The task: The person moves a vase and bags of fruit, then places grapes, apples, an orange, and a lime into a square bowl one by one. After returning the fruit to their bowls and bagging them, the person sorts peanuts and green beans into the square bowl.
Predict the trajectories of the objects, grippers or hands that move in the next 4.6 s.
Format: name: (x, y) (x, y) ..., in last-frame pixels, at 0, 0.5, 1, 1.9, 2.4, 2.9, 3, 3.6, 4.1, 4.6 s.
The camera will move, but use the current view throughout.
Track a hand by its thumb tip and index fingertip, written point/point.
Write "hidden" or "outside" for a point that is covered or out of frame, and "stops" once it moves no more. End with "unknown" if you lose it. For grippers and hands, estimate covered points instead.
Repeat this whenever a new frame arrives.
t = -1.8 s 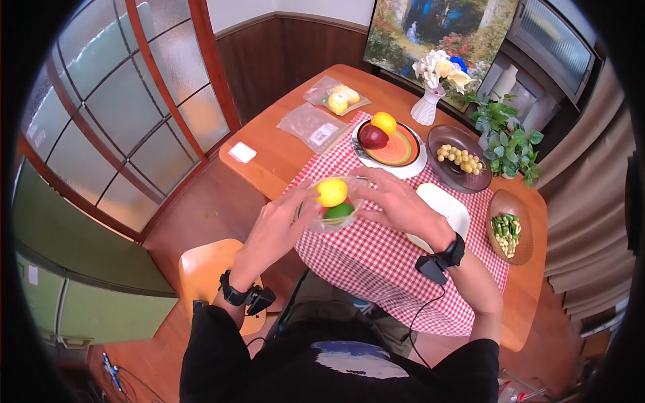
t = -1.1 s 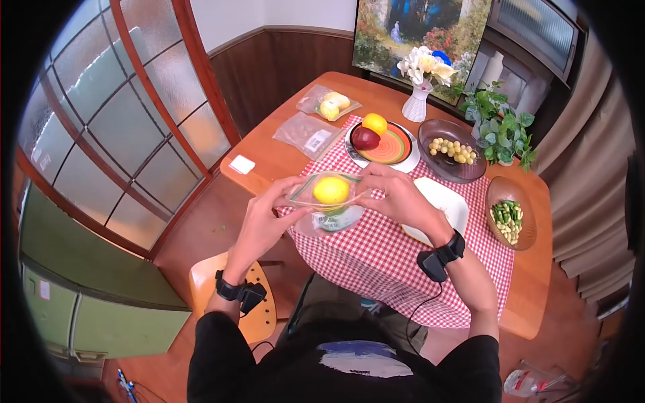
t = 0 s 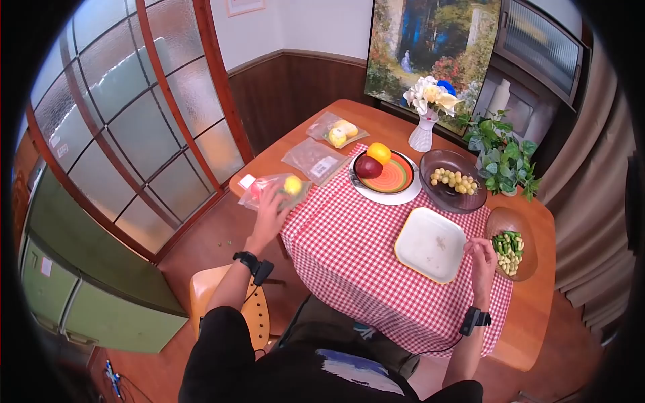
clear zip bag with white label: (315, 161) (315, 161) (315, 161) (319, 153) (366, 156) (364, 243) (363, 244) (357, 245) (355, 244) (352, 242)
dark red apple: (368, 167) (368, 167) (368, 167) (368, 167) (368, 167) (368, 167) (368, 167) (366, 168) (366, 170) (379, 201)
left hand: (284, 206)/(284, 197) (284, 210)/(288, 202) (304, 213)/(290, 198) (324, 164)/(322, 160) (335, 177)/(334, 167) (331, 255)/(329, 249) (330, 260)/(330, 253) (319, 270)/(329, 263) (320, 274)/(329, 264) (322, 261)/(330, 252)
right hand: (475, 244)/(470, 240) (494, 256)/(485, 248) (485, 259)/(474, 252) (479, 259)/(467, 252) (477, 259)/(464, 253) (464, 247)/(454, 243) (448, 235)/(441, 231) (368, 185)/(368, 160) (366, 182)/(367, 158) (381, 226)/(387, 192)

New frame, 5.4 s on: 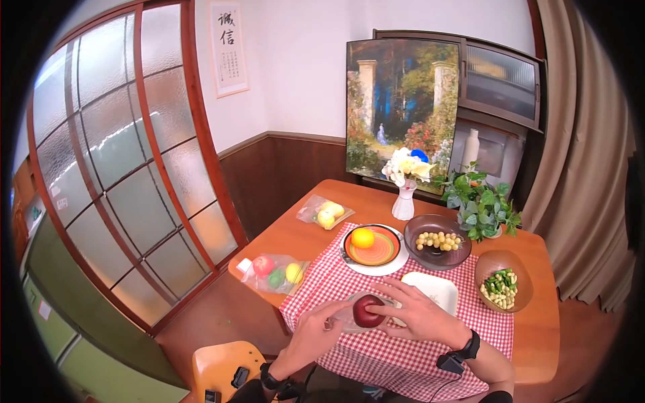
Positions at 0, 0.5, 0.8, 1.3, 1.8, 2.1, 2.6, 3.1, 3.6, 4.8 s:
clear zip bag with white label: (355, 314) (355, 314) (349, 310) (345, 313) (343, 308) (346, 309) (343, 306) (335, 313) (330, 309) (338, 327)
dark red apple: (368, 311) (359, 318) (349, 313) (341, 319) (340, 316) (342, 315) hidden hidden hidden (346, 343)
orange: (363, 238) (363, 238) (363, 238) (359, 239) (365, 249) (377, 257) (344, 318) (334, 319) (328, 308) (327, 319)
left hand: (338, 321)/(349, 300) (340, 316)/(349, 298) (324, 317)/(332, 298) (319, 327)/(327, 306) (319, 321)/(327, 300) (321, 318)/(330, 297) (324, 323)/(331, 298) (322, 325)/(329, 300) (312, 320)/(318, 293) (310, 317)/(312, 309)
right hand: (384, 331)/(371, 309) (364, 320)/(358, 308) (369, 256)/(365, 243) (356, 252)/(355, 230) (362, 263)/(367, 233) (375, 275)/(381, 243) (353, 338)/(344, 306) (343, 330)/(336, 307) (350, 327)/(337, 305) (353, 312)/(355, 301)

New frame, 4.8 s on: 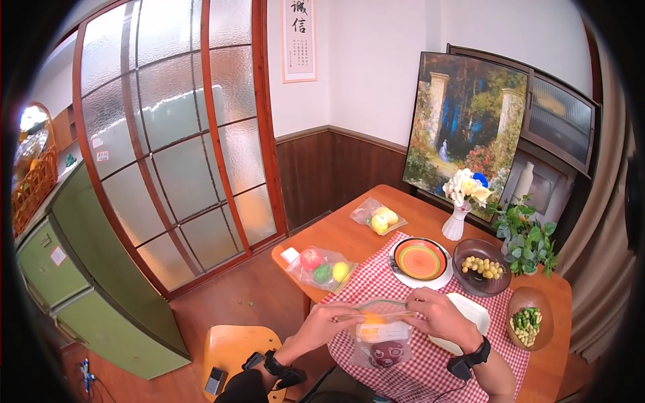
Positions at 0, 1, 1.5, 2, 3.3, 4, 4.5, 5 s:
clear zip bag with white label: (383, 334) (390, 336) (387, 345) (381, 351) (380, 354) (382, 336) (402, 252) (373, 226)
dark red apple: (385, 352) (388, 348) (377, 357) (363, 360) (376, 373) (379, 358) (389, 269) (359, 229)
orange: (374, 324) (387, 331) (385, 336) (379, 344) (375, 347) (374, 330) (408, 242) (381, 222)
left hand: (357, 320)/(361, 312) (375, 323)/(378, 315) (381, 325)/(384, 316) (380, 332)/(382, 322) (376, 369)/(382, 340) (371, 366)/(375, 338) (353, 356)/(360, 342) (342, 353)/(348, 344)
right hand: (402, 322)/(407, 312) (393, 324)/(394, 317) (397, 332)/(400, 325) (395, 341)/(398, 332) (394, 345)/(399, 338) (392, 323)/(397, 317) (427, 236)/(426, 242) (396, 224)/(391, 226)

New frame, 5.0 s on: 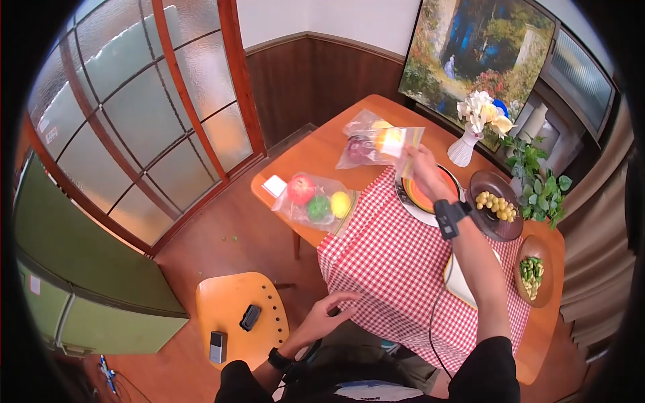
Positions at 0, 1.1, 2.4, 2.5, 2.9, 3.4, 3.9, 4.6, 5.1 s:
clear zip bag with white label: (379, 147) (348, 167) (356, 164) stops
dark red apple: (361, 150) (330, 161) (340, 158) stops
orange: (388, 141) (354, 163) stops
peanut: hidden hidden hidden hidden hidden (522, 268) (481, 280) (474, 282) (473, 283)
left hand: (352, 310)/(357, 298) (318, 229)/(307, 211) (445, 242)/(442, 249) (450, 233)/(441, 245) (439, 234)/(431, 245) (448, 252)/(446, 252) (457, 269)/(464, 267) (454, 281)/(462, 280) (455, 281)/(462, 280)
right hand: (407, 145)/(400, 147) (364, 175)/(360, 177) (550, 294)/(550, 289) (548, 293)/(549, 288) (524, 285)/(524, 280) (517, 273)/(521, 268) (476, 284)/(477, 277) (469, 287)/(471, 279) (468, 289)/(471, 280)

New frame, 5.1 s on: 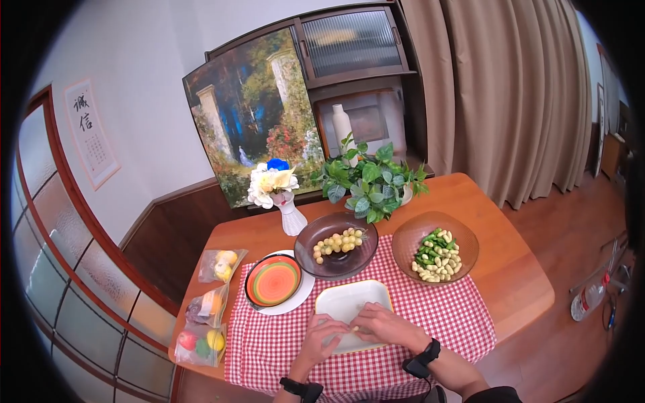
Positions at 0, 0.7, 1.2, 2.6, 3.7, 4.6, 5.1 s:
peanut: (355, 328) (351, 326) (340, 324) (270, 285) stops
green bean pod: hidden hidden hidden hidden (352, 326) (340, 330) (296, 305)
left hand: (341, 338)/(347, 332) (343, 335)/(342, 326) (331, 328)/(329, 322) (317, 329)/(317, 323) (334, 337)/(334, 331) (331, 335)/(329, 330) (291, 314)/(287, 311)
right hand: (359, 335)/(353, 327) (351, 332)/(351, 326) (357, 317)/(356, 310) (413, 260)/(415, 253) (356, 332)/(351, 324) (346, 334)/(346, 325) (361, 306)/(361, 301)

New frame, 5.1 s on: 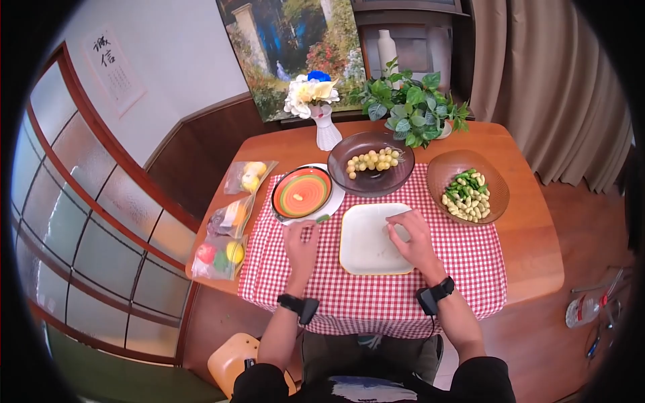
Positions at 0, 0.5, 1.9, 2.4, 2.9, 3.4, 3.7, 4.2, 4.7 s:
green bean pod: (322, 219) (299, 211) stops
peanut: hidden hidden (470, 191) (382, 240) (383, 248) (376, 249) (371, 250) (343, 233) hidden
left hand: (316, 228)/(312, 224) (308, 225)/(303, 219) (332, 246)/(331, 241) (344, 255)/(342, 246) (357, 252)/(359, 247) (362, 258)/(365, 250) (363, 257)/(363, 248) (342, 240)/(339, 235) (309, 213)/(303, 210)
right hand: (389, 227)/(390, 221) (394, 223)/(394, 218) (459, 192)/(460, 186) (384, 248)/(380, 239) (385, 256)/(382, 247) (380, 257)/(377, 248) (376, 256)/(375, 247) (383, 237)/(384, 230) (389, 232)/(389, 225)

